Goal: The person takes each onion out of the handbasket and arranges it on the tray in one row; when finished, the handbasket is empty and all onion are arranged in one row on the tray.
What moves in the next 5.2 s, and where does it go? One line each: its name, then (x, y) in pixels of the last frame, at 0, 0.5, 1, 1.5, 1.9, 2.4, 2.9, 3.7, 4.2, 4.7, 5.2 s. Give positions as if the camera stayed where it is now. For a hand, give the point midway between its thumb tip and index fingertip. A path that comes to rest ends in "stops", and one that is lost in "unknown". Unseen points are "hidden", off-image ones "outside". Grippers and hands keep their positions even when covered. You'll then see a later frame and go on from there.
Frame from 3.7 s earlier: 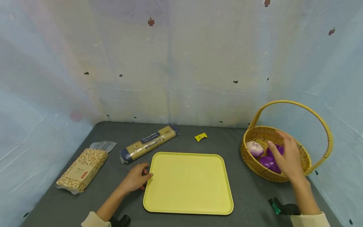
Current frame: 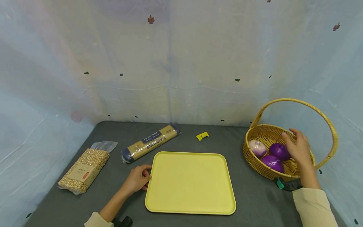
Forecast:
dark purple onion: (280, 151) (280, 151) (280, 151) (280, 151) (280, 151) (280, 151) (280, 151) (280, 150) (279, 138) (269, 131) (256, 128)

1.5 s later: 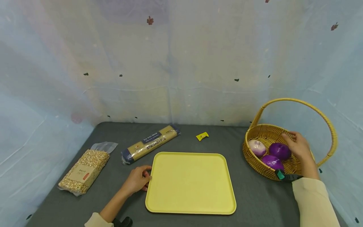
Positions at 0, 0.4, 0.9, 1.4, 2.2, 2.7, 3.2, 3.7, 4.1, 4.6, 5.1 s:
dark purple onion: (280, 151) (280, 151) (280, 151) (280, 151) (279, 149) (278, 138) (268, 130) (255, 127) (241, 126) (225, 129) (206, 134)

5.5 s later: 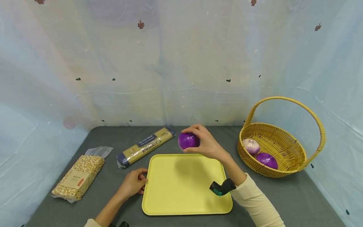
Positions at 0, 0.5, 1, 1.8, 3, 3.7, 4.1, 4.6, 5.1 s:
dark purple onion: (189, 141) (179, 147) (171, 153) (163, 161) (160, 167) stops
right hand: (181, 143) (171, 150) (162, 156) (155, 163) (152, 168) (150, 171) (149, 170) (148, 170) (149, 167)

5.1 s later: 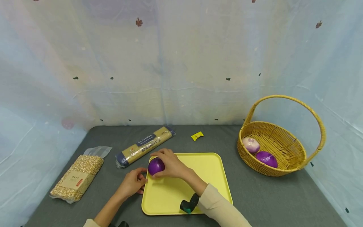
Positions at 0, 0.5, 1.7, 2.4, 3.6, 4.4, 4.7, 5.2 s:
right hand: (149, 167) (153, 160) (185, 134) (206, 122) (244, 113) (258, 111) (261, 112) (263, 115)

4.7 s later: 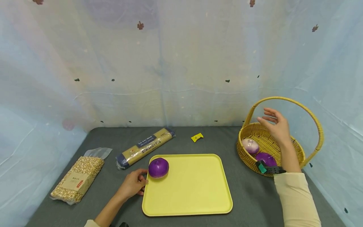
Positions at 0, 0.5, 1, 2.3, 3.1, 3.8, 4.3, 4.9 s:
right hand: (260, 113) (262, 116) (264, 121) (262, 129) (259, 130) (256, 131) (248, 138) (247, 142)

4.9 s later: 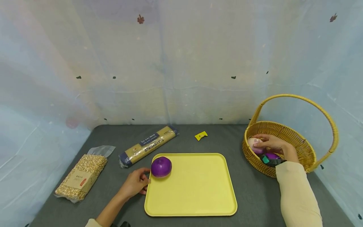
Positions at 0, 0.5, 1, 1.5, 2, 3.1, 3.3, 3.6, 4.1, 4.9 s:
pale pink onion: (257, 146) (258, 144) (260, 138) (256, 134) (240, 134) (212, 143) (208, 144) (203, 147) (197, 153) (192, 160)
right hand: (253, 142) (254, 140) (257, 134) (253, 129) (238, 130) (209, 141) (205, 143) (200, 145) (193, 151) (187, 157)

